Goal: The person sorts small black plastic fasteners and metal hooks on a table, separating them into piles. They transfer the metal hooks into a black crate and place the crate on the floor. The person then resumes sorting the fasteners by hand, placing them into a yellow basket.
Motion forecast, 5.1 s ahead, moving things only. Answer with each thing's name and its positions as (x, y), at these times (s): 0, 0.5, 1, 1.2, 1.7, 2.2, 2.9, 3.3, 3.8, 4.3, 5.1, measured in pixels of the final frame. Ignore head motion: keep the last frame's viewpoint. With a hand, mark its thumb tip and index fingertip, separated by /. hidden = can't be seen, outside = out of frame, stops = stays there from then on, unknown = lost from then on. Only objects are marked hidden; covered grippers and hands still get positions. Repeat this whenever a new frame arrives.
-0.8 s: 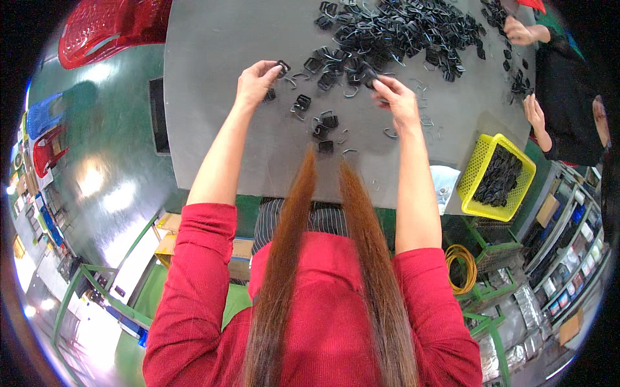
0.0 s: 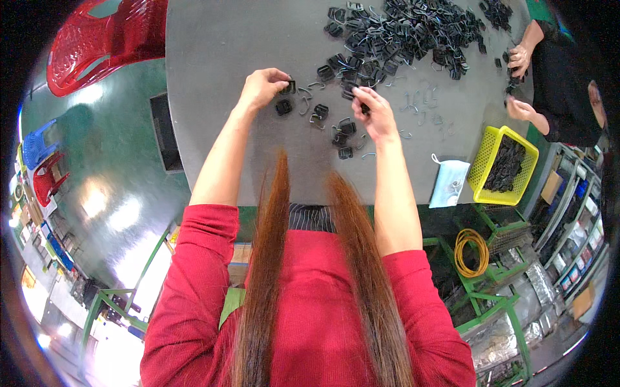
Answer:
black plastic fastener: (289, 86) (270, 76) hidden hidden hidden hidden hidden hidden hidden hidden hidden
black plastic fastener: (284, 106) (284, 106) (284, 108) (291, 118) hidden hidden hidden hidden hidden hidden hidden
black plastic fastener: (320, 112) (316, 113) (375, 113) (389, 121) hidden hidden hidden hidden hidden hidden hidden
black plastic fastener: (339, 139) (339, 139) (339, 139) (339, 139) (339, 139) (318, 142) hidden hidden hidden hidden hidden
black plastic fastener: (345, 153) (345, 153) (345, 153) (345, 153) (345, 153) (345, 153) (367, 148) hidden hidden hidden hidden
handful of black fasteners: hidden hidden hidden hidden (421, 148) (410, 146) (394, 145) (437, 156) hidden hidden hidden
bunch of black fasteners: hidden hidden hidden hidden hidden hidden hidden hidden hidden (344, 68) (364, 130)
left hand: (285, 85)/(285, 78) (266, 72)/(269, 69) (291, 107)/(275, 104) (290, 113)/(282, 111) (336, 137)/(322, 137) (311, 133)/(313, 129) (372, 148)/(365, 145) (433, 168)/(442, 157) (385, 171)/(398, 154) (342, 66)/(329, 49) (360, 109)/(354, 97)
right hand: (357, 92)/(357, 94) (319, 112)/(327, 107) (379, 112)/(385, 111) (392, 120)/(396, 121) (423, 141)/(418, 136) (346, 127)/(356, 116) (407, 125)/(391, 129) (442, 137)/(437, 135) (513, 165)/(518, 166) (383, 84)/(395, 64) (417, 122)/(419, 109)

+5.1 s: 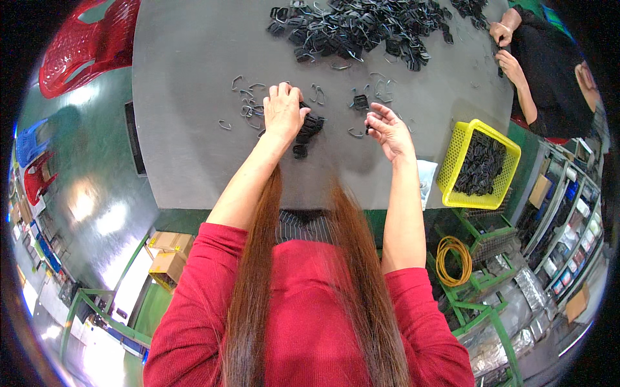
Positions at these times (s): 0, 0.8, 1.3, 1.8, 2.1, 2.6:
bunch of black fasteners: (307, 130) (307, 132) (305, 143) stops
black plastic fastener: (360, 102) (379, 116) hidden hidden hidden hidden
left hand: (307, 109)/(299, 97) (315, 125)/(300, 117) (286, 110)/(281, 110) (318, 121)/(304, 115) (315, 126)/(303, 120) (300, 129)/(285, 127)
right hand: (368, 118)/(373, 106) (384, 102)/(381, 102) (367, 122)/(375, 123) (366, 130)/(375, 121) (367, 136)/(379, 126) (365, 129)/(369, 124)

